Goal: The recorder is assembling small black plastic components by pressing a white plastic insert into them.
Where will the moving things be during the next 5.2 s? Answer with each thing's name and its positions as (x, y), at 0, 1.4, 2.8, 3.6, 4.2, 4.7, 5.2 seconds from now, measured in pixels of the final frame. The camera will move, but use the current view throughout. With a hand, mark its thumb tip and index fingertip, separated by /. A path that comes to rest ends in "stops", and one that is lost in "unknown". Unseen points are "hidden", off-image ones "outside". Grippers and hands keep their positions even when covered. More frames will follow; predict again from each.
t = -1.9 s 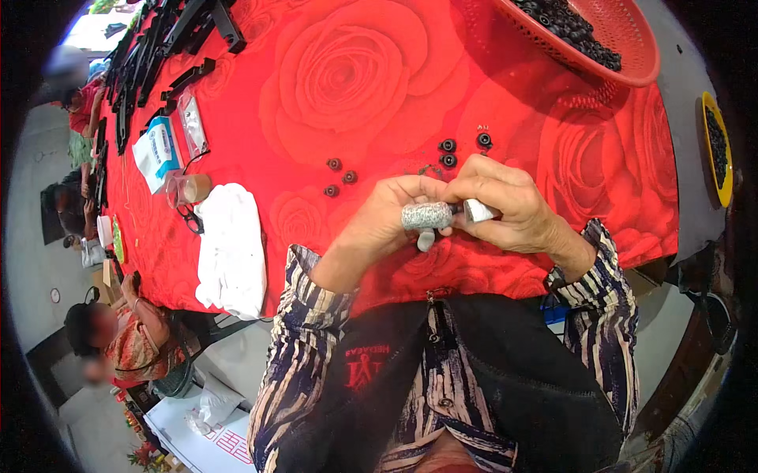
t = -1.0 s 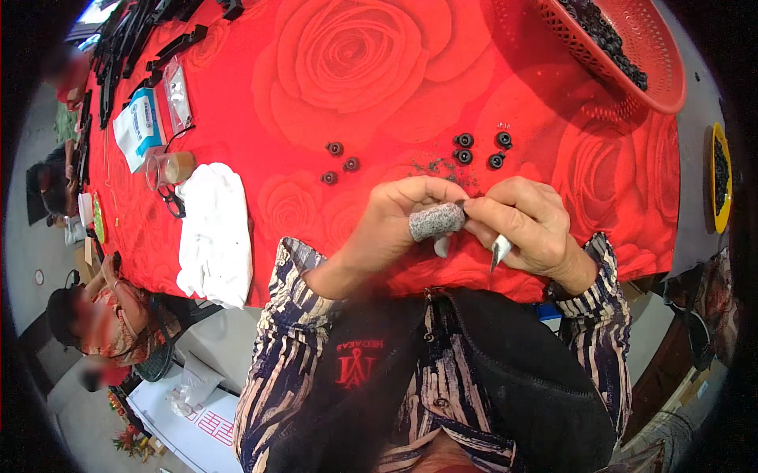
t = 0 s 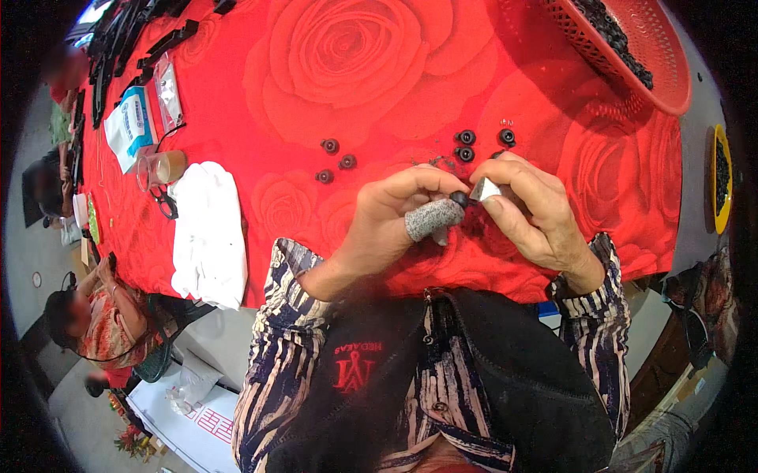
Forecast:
small metal trimming blade: (484, 189) (472, 205) (497, 222) (524, 173) (502, 211) (503, 222) (506, 249)
small round black plastic part: (458, 199) (459, 215) (360, 147) (319, 163) stops
small round black plastic part: (465, 154) (465, 154) (465, 154) (464, 154) (469, 210) (471, 216) (461, 207)
left hand: (450, 209)/(462, 190) (446, 210)/(464, 208) (362, 159)/(352, 147) (450, 157)/(452, 143) (447, 202)/(462, 206) stops
right hand: (491, 202)/(481, 182) (477, 212)/(471, 198) (469, 206)/(483, 198) (500, 156)/(515, 145) (474, 215)/(466, 193) (473, 223)/(467, 204) (474, 225)/(475, 209)

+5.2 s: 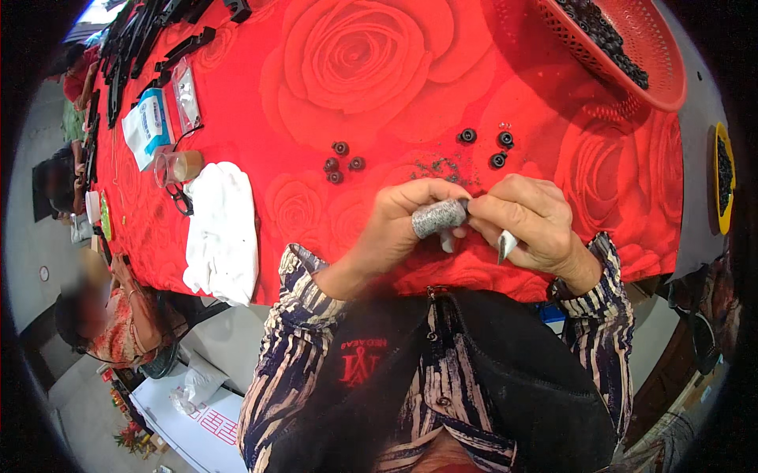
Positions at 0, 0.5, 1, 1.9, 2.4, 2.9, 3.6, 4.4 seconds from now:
small metal trimming blade: (506, 245) (504, 235) (514, 231) (500, 193) (477, 186) (476, 192) (481, 181) (476, 190)
left hand: (450, 206)/(467, 202) (454, 212)/(469, 211) (467, 202)/(482, 202) (449, 200)/(460, 188) (451, 205)/(461, 190) (450, 207)/(463, 193) (436, 193)/(456, 185) (449, 202)/(464, 194)
right hand: (476, 223)/(475, 206) (473, 223)/(464, 202) (478, 217)/(475, 194) (485, 214)/(480, 182) (481, 201)/(476, 179) (482, 204)/(474, 186) (486, 194)/(480, 172) (481, 203)/(474, 187)

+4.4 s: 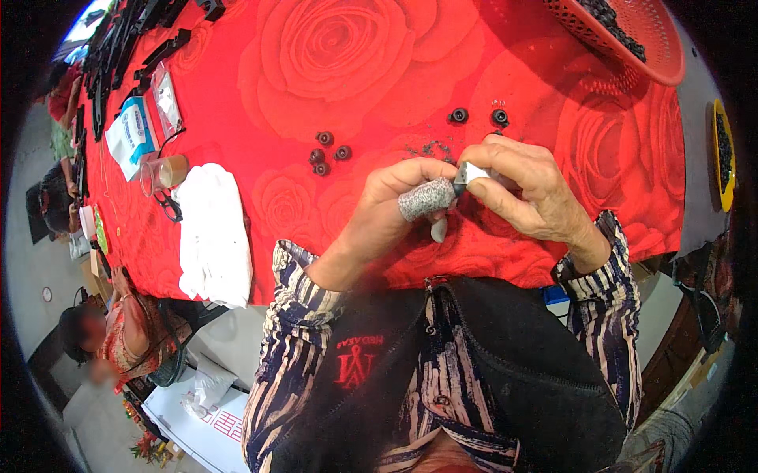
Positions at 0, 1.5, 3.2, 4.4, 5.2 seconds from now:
small metal trimming blade: (471, 173) (490, 232) (475, 200) (497, 242) (497, 227)
small round black plastic part: (456, 188) (459, 196) (321, 144) stops
small round black plastic part: (500, 117) (500, 117) (461, 189) (465, 199) (470, 206)
left hand: (442, 188)/(458, 178) (442, 188)/(467, 196) (447, 182)/(453, 174) (454, 192)/(466, 202) (458, 212)/(474, 203)
right hand: (477, 187)/(469, 170) (460, 213)/(465, 187) (459, 200)/(460, 173) (465, 217)/(473, 203) (470, 217)/(465, 189)

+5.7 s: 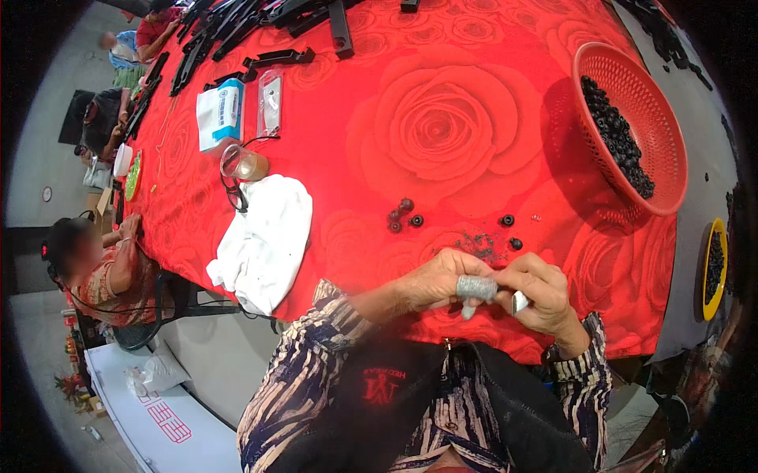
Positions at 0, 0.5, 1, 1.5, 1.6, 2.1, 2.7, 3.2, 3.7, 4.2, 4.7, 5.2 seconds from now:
small metal trimming blade: (519, 302) (530, 264) (505, 263) (504, 265) (506, 265) (507, 260) (510, 257) (507, 261) (512, 254) (508, 258) (508, 260) (508, 265)
small round black plastic part: (497, 287) (491, 269) (489, 272) (492, 269) (492, 270) (493, 268) (494, 267) (491, 261) (492, 263) (493, 266) (492, 267) (494, 273)
left hand: (491, 297)/(496, 300) (487, 274)/(494, 268) (483, 278)/(492, 267) (486, 274)/(496, 266) (486, 275)/(496, 267) (486, 273)/(498, 264) (487, 276)/(497, 263) (486, 268)/(494, 257) (486, 271)/(494, 260) (487, 275)/(496, 263) (487, 275)/(496, 267) (487, 278)/(498, 273)
right hand: (494, 299)/(497, 276) (509, 271)/(511, 249) (508, 274)/(505, 261) (507, 275)/(504, 262) (508, 274)/(505, 261) (509, 270)/(506, 257) (509, 267)/(509, 253) (508, 270)/(507, 256) (513, 262)/(513, 248) (509, 267)/(511, 251) (509, 268)/(509, 253) (510, 275)/(509, 261)

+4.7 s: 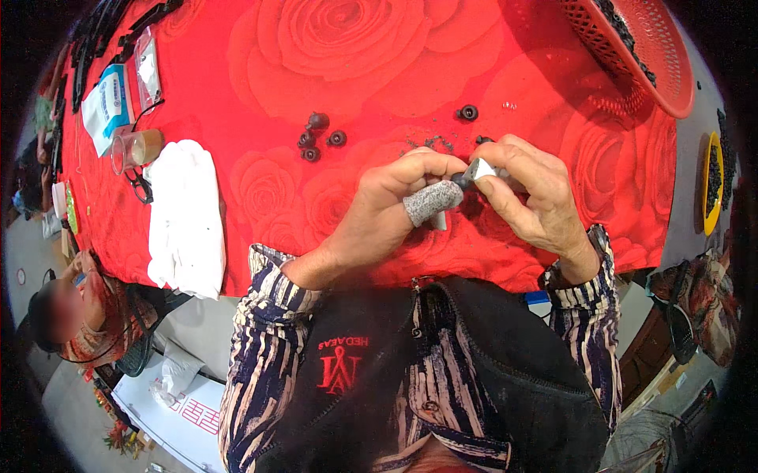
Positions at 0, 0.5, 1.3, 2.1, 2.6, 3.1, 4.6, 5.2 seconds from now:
small metal trimming blade: (480, 170) (482, 176) (479, 182) (465, 221) (489, 213) (510, 254) (517, 182) (498, 232)
small round black plastic part: (459, 182) (464, 190) (468, 198) (443, 183) (467, 197) (468, 202) (258, 145) (258, 145)
small round black plastic part: (468, 112) (468, 112) (468, 112) (468, 112) (468, 112) (468, 112) (471, 161) (466, 192)
left hand: (454, 195)/(464, 181) (454, 200)/(469, 188) (456, 199)/(472, 195) (426, 179)/(451, 183) (448, 190)/(467, 198) (448, 197)/(464, 193) (455, 162)/(463, 154) (455, 191)/(466, 182)
right hand: (483, 182)/(480, 160) (486, 190)/(482, 171) (483, 194)/(479, 176) (476, 219)/(467, 209) (462, 212)/(466, 179) (467, 217)/(486, 206) (484, 175)/(484, 150) (467, 207)/(470, 178)

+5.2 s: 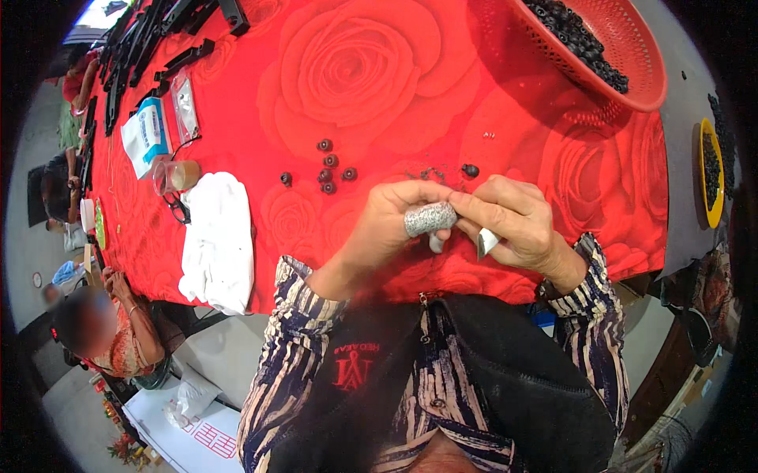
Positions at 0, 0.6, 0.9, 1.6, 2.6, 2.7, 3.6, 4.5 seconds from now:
small metal trimming blade: (486, 242) (492, 186) (473, 187) hidden (473, 184) (471, 187) (471, 192) (470, 195)
right hand: (459, 224)/(455, 197) (486, 199)/(479, 171) (480, 196)/(470, 176) unknown

